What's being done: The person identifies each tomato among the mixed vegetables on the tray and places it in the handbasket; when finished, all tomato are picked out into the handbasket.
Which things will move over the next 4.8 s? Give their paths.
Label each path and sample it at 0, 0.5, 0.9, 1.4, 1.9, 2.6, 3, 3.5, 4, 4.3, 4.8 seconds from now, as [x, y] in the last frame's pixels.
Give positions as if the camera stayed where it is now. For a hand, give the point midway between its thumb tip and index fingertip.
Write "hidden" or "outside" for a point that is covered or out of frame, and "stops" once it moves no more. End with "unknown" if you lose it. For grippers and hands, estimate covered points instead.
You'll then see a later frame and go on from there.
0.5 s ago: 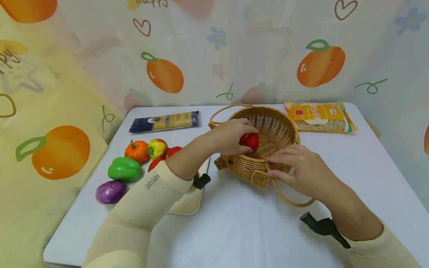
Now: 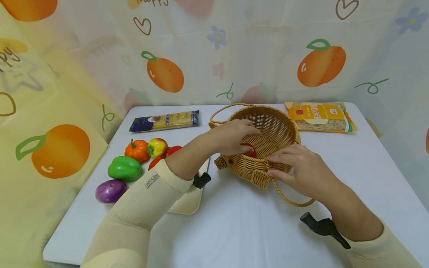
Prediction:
red tomato: [187, 176] [187, 176] [187, 176] [187, 176] [187, 176] [184, 175] [184, 175] [184, 176] [181, 175] [183, 173] [191, 162]
left hand: [253, 142] [250, 143] [237, 146] [212, 154] [197, 172] [191, 181] [190, 180] [189, 180] [187, 180] [187, 177] [194, 166]

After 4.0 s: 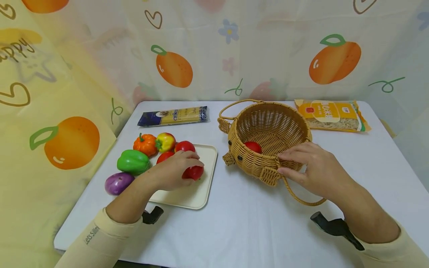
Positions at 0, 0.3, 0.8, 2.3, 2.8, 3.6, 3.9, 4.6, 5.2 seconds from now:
red tomato: [193, 170] [194, 168] [204, 158] [260, 130] [262, 134] [287, 143] stops
left hand: [195, 176] [196, 173] [203, 162] [257, 134] [261, 137] [250, 135] [233, 140] [189, 156] [176, 165]

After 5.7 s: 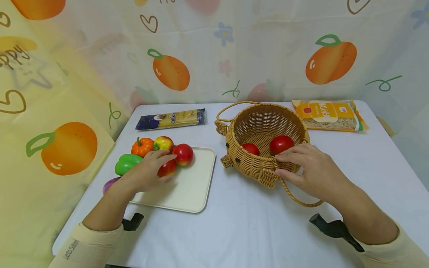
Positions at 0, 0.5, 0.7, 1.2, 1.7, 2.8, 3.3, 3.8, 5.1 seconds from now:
red tomato: [166, 167] [166, 167] [166, 167] [164, 170] [162, 168] [174, 149] [199, 132] [229, 122] [264, 144]
left hand: [171, 167] [168, 168] [168, 169] [166, 172] [164, 170] [175, 152] [199, 137] [229, 128] [262, 142]

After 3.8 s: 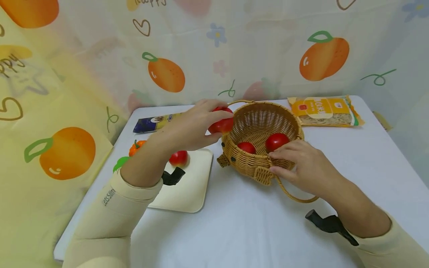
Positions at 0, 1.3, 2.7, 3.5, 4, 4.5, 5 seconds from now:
red tomato: [221, 121] [258, 142] [251, 135] stops
left hand: [222, 128] [257, 140] [216, 140] [186, 155] [185, 158] stops

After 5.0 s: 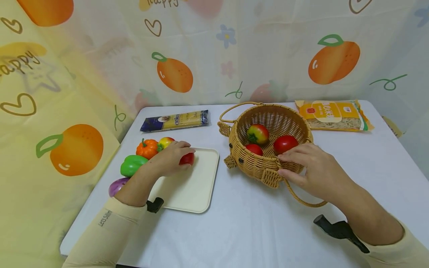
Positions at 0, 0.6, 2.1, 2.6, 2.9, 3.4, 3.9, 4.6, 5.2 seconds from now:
red tomato: [186, 158] [187, 157] [221, 126] [243, 121] [259, 130] [265, 138] [268, 139] [269, 148] [270, 157]
left hand: [189, 159] [190, 158] [223, 127] [247, 123] [261, 130] [267, 140] [268, 141] [269, 140] [244, 134]

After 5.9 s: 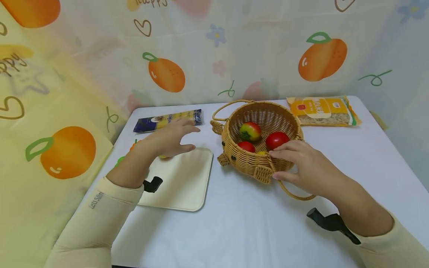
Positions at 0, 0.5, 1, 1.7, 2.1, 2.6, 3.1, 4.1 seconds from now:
yellow-red tomato: [164, 155] [164, 155] [163, 147] [159, 152] [160, 151] [175, 146] [207, 139] [271, 139]
left hand: [193, 140] [175, 144] [169, 148] [167, 149] [170, 148] [188, 141] [218, 130] [266, 139]

